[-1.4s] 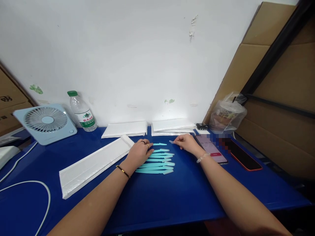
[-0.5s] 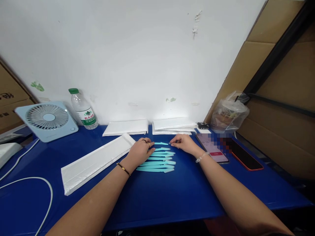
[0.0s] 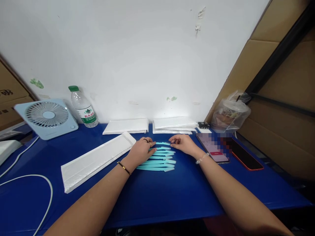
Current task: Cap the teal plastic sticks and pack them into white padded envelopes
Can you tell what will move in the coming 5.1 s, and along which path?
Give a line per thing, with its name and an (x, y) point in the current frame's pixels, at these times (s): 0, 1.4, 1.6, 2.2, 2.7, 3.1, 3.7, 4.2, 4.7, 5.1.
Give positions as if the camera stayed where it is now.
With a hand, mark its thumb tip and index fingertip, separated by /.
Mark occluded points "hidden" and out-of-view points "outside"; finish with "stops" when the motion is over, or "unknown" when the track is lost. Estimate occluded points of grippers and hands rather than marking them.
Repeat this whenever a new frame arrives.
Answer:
white padded envelope: (97, 161) (97, 161) (97, 161) (102, 155) (130, 153) (142, 151) (143, 142) (143, 149) (162, 117) (172, 120)
bunch of teal plastic sticks: (157, 161) (163, 156) (165, 155) (164, 148) (167, 137) (164, 141) hidden hidden hidden hidden
left hand: (157, 148)/(157, 143) (158, 160)/(156, 155) (159, 159)/(157, 154) (124, 162)/(113, 134) (130, 164)/(132, 138) (139, 162)/(143, 139) (148, 148)/(144, 129) (145, 154)/(150, 137) (126, 131)/(122, 122) (116, 135)/(117, 133)
right hand: (170, 145)/(168, 142) (166, 158)/(161, 149) (171, 144)/(163, 139) (174, 150)/(175, 150) (179, 140)/(177, 139) (175, 139)/(173, 139) (155, 95)/(137, 100) (140, 115)/(136, 114) (175, 102)/(182, 108) (175, 116)/(177, 113)

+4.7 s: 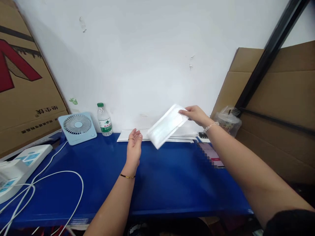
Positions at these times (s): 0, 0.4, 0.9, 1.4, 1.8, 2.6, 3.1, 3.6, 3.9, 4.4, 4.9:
white padded envelope: (168, 126) (176, 129) stops
white padded envelope: (129, 135) (129, 135) (136, 138) (151, 147) (152, 138) (126, 127) (109, 157) stops
bunch of teal plastic sticks: hidden hidden hidden hidden (175, 155) (161, 156) (169, 158) (170, 159) stops
left hand: (143, 135)/(138, 129) (131, 140)/(131, 140) (132, 139)/(134, 140) (142, 136)/(141, 133) (149, 124)/(142, 119) (136, 132)/(125, 117) (159, 158)/(159, 152) (169, 162)/(166, 150) (165, 161)/(165, 150) (165, 157)/(164, 155) (163, 153)/(163, 151)
right hand: (178, 114)/(183, 119) (179, 126)/(180, 124) (151, 139)/(149, 138) (169, 168)/(170, 144) (167, 165)/(166, 146) (169, 163)/(164, 152) (181, 172)/(173, 154) (173, 167)/(170, 151) (173, 160)/(168, 148) (174, 152)/(172, 152) (170, 149)/(167, 149)

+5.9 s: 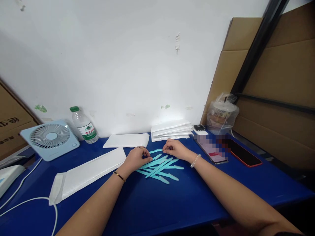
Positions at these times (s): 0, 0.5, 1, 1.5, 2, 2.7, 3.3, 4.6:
left hand: (152, 157)/(149, 156) (154, 157)/(152, 157) (154, 158)/(152, 156) (155, 161)/(153, 160) (155, 163)/(152, 162) (158, 163)/(155, 161) (151, 157)/(149, 158) (158, 162)/(157, 164)
right hand: (164, 151)/(164, 151) (163, 155)/(164, 155) (169, 152)/(169, 152) (166, 159)/(168, 157) (168, 156)/(167, 156) (170, 160)/(171, 159) (172, 154)/(174, 152) (172, 160)/(173, 162)

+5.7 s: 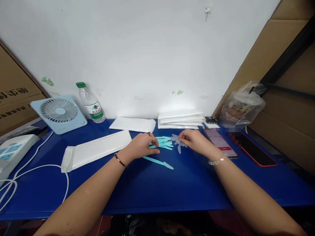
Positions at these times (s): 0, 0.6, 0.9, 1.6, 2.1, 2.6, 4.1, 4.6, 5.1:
teal plastic stick: (158, 162) (161, 138) (161, 134) (163, 138) (159, 158) stops
left hand: (158, 153)/(157, 148) (156, 144)/(154, 146) (156, 136)/(155, 141) (159, 141)/(159, 144) (160, 151)/(158, 148) (153, 142)/(152, 146) (152, 141)/(152, 142) stops
right hand: (180, 140)/(180, 141) (175, 142)/(174, 142) (180, 134)/(180, 133) (172, 140)/(171, 139) (178, 149)/(180, 147) (181, 145)/(179, 145) (187, 143)/(186, 144) (180, 135)/(179, 135) (179, 133)/(178, 139)

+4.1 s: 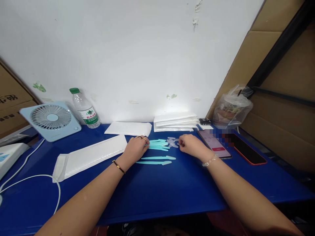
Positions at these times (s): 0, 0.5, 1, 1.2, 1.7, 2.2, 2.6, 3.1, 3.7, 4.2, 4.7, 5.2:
left hand: (148, 145)/(148, 146) (148, 143)/(148, 145) (148, 143)/(148, 144) (150, 144)/(150, 146) (151, 148)/(151, 146) (150, 147)/(149, 148) (149, 146)/(148, 147) (154, 153)/(152, 151) (150, 149)/(147, 150) (150, 149)/(148, 151) (154, 150)/(152, 149) (152, 146)/(153, 141)
right hand: (183, 146)/(181, 147) (175, 138)/(174, 138) (174, 137)/(174, 142) (170, 140)/(168, 143) (175, 148)/(175, 148) (172, 147)/(174, 149) (172, 147)/(174, 148) (174, 150)/(173, 150) (171, 148)/(174, 150) (171, 149)/(174, 152) (171, 145)/(170, 146) (174, 144)/(173, 144)

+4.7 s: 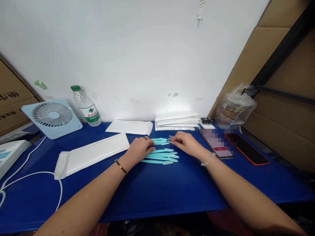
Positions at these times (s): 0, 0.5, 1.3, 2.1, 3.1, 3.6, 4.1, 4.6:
bunch of teal plastic sticks: (159, 155) (159, 155) (159, 155) (159, 155) (166, 151) (162, 154) stops
left hand: (155, 148)/(154, 148) (153, 145)/(154, 140) (154, 146)/(156, 143) (160, 151)/(160, 146) (164, 158)/(162, 148) (158, 148)/(158, 145) (157, 149)/(159, 147) (154, 144)/(156, 143)
right hand: (173, 144)/(171, 145) (175, 143)/(175, 143) (176, 146)/(177, 147) (174, 143)/(173, 146) (171, 157)/(172, 143) (183, 148)/(172, 137) (176, 141)/(172, 137) (173, 142)/(173, 144)

